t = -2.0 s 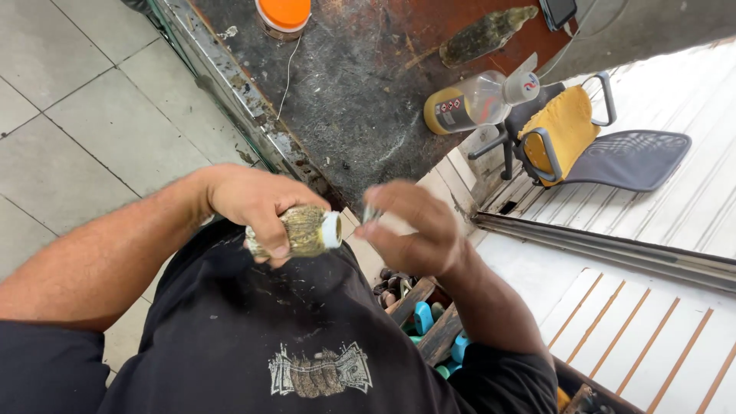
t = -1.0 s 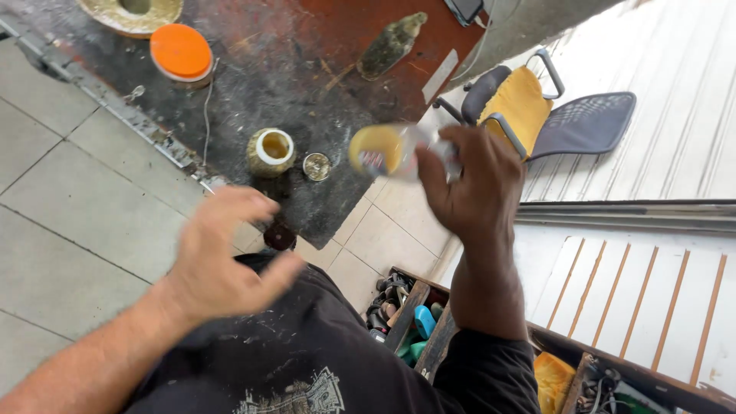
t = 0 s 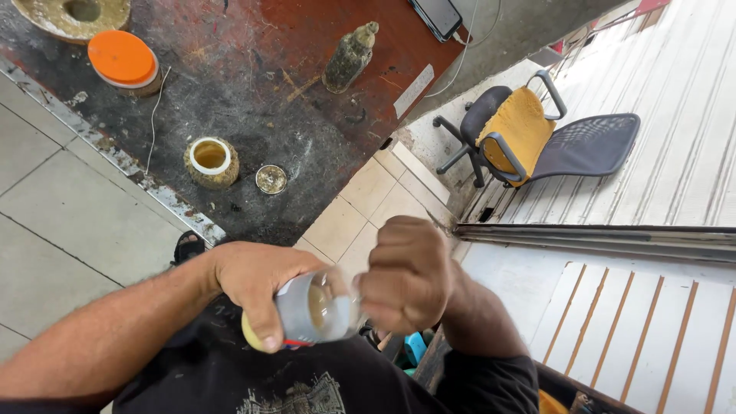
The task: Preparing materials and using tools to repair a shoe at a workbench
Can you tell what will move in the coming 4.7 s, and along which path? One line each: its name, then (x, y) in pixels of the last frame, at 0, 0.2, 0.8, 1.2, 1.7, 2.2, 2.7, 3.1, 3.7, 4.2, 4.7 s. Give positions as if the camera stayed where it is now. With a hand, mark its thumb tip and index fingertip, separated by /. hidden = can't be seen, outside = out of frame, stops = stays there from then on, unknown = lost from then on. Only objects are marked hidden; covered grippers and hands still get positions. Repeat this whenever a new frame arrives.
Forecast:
clear plastic bottle of yellow glue: (301, 310) (340, 243) (279, 307) (246, 289) (237, 306) (216, 307) (220, 310) (221, 306) (198, 312) (282, 210) (267, 143)
small translucent bottle stopper: hidden hidden hidden hidden hidden hidden hidden hidden (366, 298) (332, 202) (299, 108)
left hand: (273, 351)/(339, 322) (340, 275)/(341, 215) (244, 341)/(313, 321) (213, 343)/(278, 292) (205, 354)/(258, 307) (184, 356)/(240, 309) (185, 356)/(238, 309) (193, 352)/(243, 305) (167, 362)/(225, 304) (259, 268)/(217, 185) (236, 187)/(171, 117)
right hand: (361, 306)/(360, 284) (361, 219)/(379, 211) (400, 262)/(381, 250) (319, 154)/(322, 143) (286, 296)/(277, 304) (263, 305)/(260, 303) (295, 295)/(280, 315) (288, 291)/(281, 303) (388, 299)/(368, 312) (272, 242)/(319, 179) (311, 161)/(272, 120)

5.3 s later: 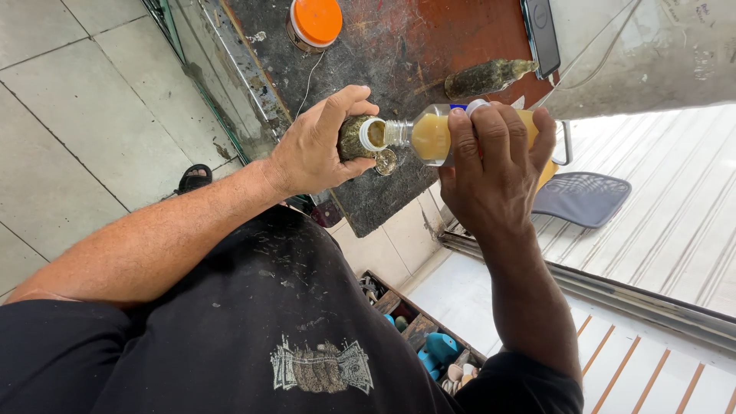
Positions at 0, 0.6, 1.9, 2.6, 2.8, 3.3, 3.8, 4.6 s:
glue-crusted jar with white neck: (360, 137) (360, 139) (357, 141) (356, 142) (356, 142) (356, 142) (362, 134) (372, 99)
clear plastic bottle of yellow glue: (466, 135) (471, 132) (483, 132) (488, 134) (488, 135) (483, 133) (445, 146) (465, 227)
small translucent bottle stopper: (477, 108) (479, 106) (490, 108) (488, 110) (487, 110) (482, 110) (479, 121) (457, 185)
left hand: (372, 165)/(365, 94) (368, 163)/(362, 97) (370, 167)/(356, 103) (370, 167)/(354, 106) (371, 168)/(355, 105) (371, 167)/(355, 105) (374, 160)/(365, 91) (379, 131)/(371, 63)
right hand: (462, 134)/(456, 119) (465, 128)/(457, 119) (484, 128)/(466, 122) (478, 122)/(464, 124) (476, 121)/(462, 125) (472, 120)/(458, 124) (440, 156)/(463, 124) (462, 274)/(472, 189)

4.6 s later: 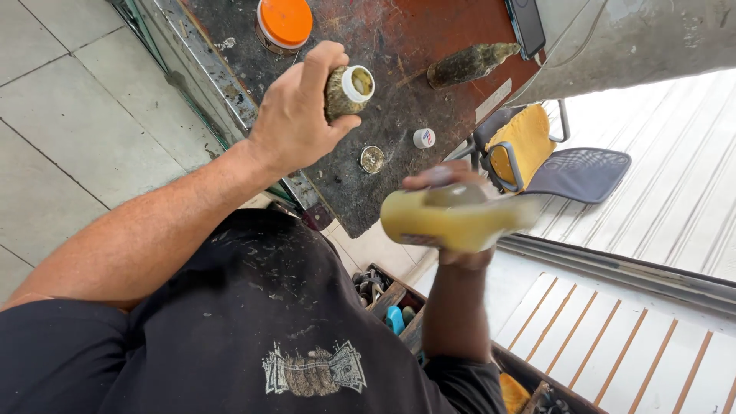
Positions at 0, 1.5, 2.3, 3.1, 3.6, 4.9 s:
glue-crusted jar with white neck: (346, 92) (326, 96) stops
clear plastic bottle of yellow glue: (449, 217) (327, 186) (318, 205) (308, 197) (310, 195) (336, 342)
small white bottle cap: (423, 138) (423, 138) (423, 138) (395, 169) (363, 178) (402, 388)
small translucent bottle stopper: (437, 175) (391, 175) (379, 204) (364, 183) hidden hidden
left hand: (358, 124)/(341, 55) (299, 204)/(327, 148) (287, 218)/(329, 169) (288, 223)/(308, 163) (285, 233)/(314, 165) (302, 361)/(358, 336)
right hand: (448, 265)/(453, 178) (399, 183)/(402, 170) (424, 157)/(404, 138) (397, 183)/(403, 165) (363, 190)/(374, 179) (391, 385)/(404, 374)

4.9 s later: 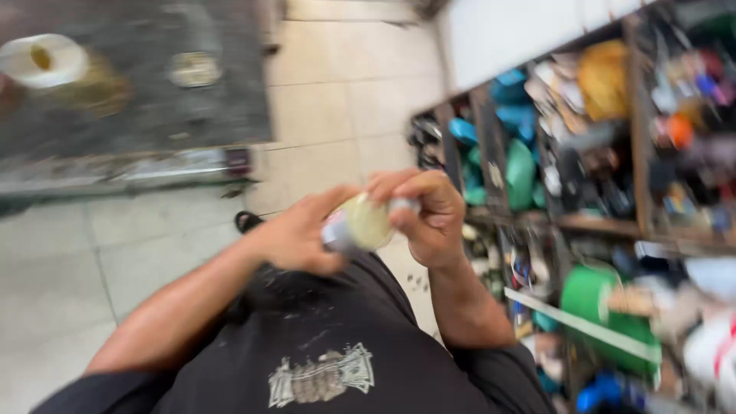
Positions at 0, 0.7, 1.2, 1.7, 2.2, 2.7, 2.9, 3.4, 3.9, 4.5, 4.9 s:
glue-crusted jar with white neck: (69, 74) (69, 74) (69, 74) (69, 74) (69, 74) (69, 74) (69, 74) (69, 74) (69, 74) (147, 111) (160, 135)
round metal jar lid: (194, 70) (194, 70) (194, 70) (194, 70) (194, 70) (194, 70) (194, 70) (194, 70) (194, 70) (157, 74) (142, 119)
clear plastic bottle of yellow glue: (359, 223) (490, 266) (546, 402) outside (645, 412) outside hidden hidden hidden hidden hidden
small white bottle cap: (404, 207) hidden hidden outside outside hidden hidden hidden hidden hidden hidden
left hand: (343, 262)/(368, 202) (478, 270)/(518, 252) (519, 400)/(548, 387) outside/(584, 406) (474, 328)/(467, 298) (427, 325)/(411, 298) (427, 329)/(411, 302) (360, 301)/(349, 278) (202, 173)/(120, 184) (168, 116)/(114, 105) (191, 158)/(141, 120)
right hand: (390, 216)/(401, 194) (570, 262)/(557, 270) outside outside (651, 413)/outside outside (604, 385)/(606, 390) (473, 304)/(474, 299) (307, 180)/(304, 170) (160, 89)/(156, 76) (161, 146)/(124, 130)

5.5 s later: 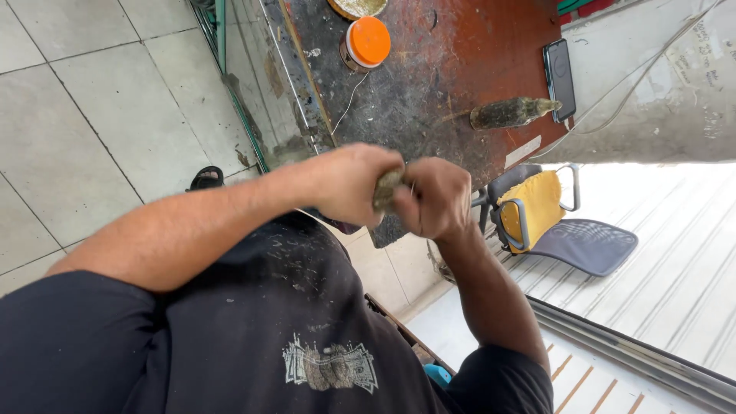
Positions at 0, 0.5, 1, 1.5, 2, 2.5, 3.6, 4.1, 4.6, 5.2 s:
glue-crusted jar with white neck: (386, 190) (382, 185) (379, 165) (430, 128) (446, 123) (449, 128) (434, 181) (416, 189) (408, 190) (399, 197)
round metal jar lid: (407, 191) (406, 185) (412, 159) (447, 124) (463, 121) (465, 127) (443, 177) (417, 187) (416, 188) (407, 195)
small tub with orange lid: (366, 44) (366, 44) (366, 44) (362, 48) (399, 131) (399, 131) (406, 139) (419, 149) (411, 150) (396, 153)
glue-stained yellow funnel: (358, 7) (358, 7) (358, 7) (358, 7) (358, 7) hidden (383, 65) stops
left hand: (374, 213)/(394, 186) (369, 212)/(385, 182) (366, 213)/(388, 124) (365, 74)/(352, 50) (364, 102)/(370, 59) unknown
right hand: (392, 184)/(410, 193) (387, 208)/(398, 173) (387, 163)/(403, 146) (415, 131)/(451, 103) (430, 139)/(473, 105) (425, 138)/(463, 120) (416, 201)/(429, 158) (398, 213)/(412, 165) (404, 200)/(428, 159) (489, 112)/(510, 108)

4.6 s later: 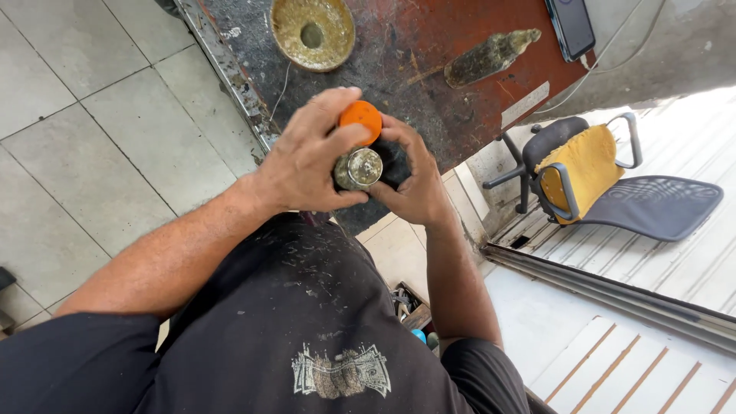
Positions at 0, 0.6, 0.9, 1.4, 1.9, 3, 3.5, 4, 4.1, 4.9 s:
glue-crusted jar with white neck: (357, 170) (337, 181) (206, 181) (204, 194) (505, 281) (706, 170) outside outside outside (638, 87)
round metal jar lid: (365, 167) (344, 177) (212, 176) (204, 188) (506, 276) (707, 168) outside outside outside (637, 86)
small tub with orange lid: (358, 124) (333, 130) (199, 131) (199, 135) (512, 240) (706, 151) outside outside (731, 20) (632, 77)
glue-stained yellow funnel: (313, 32) (313, 32) (315, 24) (389, 67) (574, 247) (668, 199) (712, 99) (706, 31) (691, 25) (662, 23)
dark crusted squeeze bottle: (489, 59) (491, 58) (345, 94) (402, 145) (573, 299) (667, 220) (716, 116) (712, 39) (695, 33) (674, 28)
left hand: (373, 198)/(367, 136) (346, 190)/(345, 155) (238, 206)/(220, 155) (246, 221)/(226, 166) (507, 299)/(527, 264) (701, 183)/(717, 163) outside outside outside (639, 94)/(641, 79)
right hand: (363, 183)/(382, 132) (457, 64)/(482, 54) (321, 124)/(327, 79) (373, 164)/(394, 126) (554, 301)/(573, 284) (657, 220)/(670, 214) (703, 120)/(716, 112) (702, 42)/(711, 33) (688, 38)/(694, 29) (662, 36)/(675, 24)

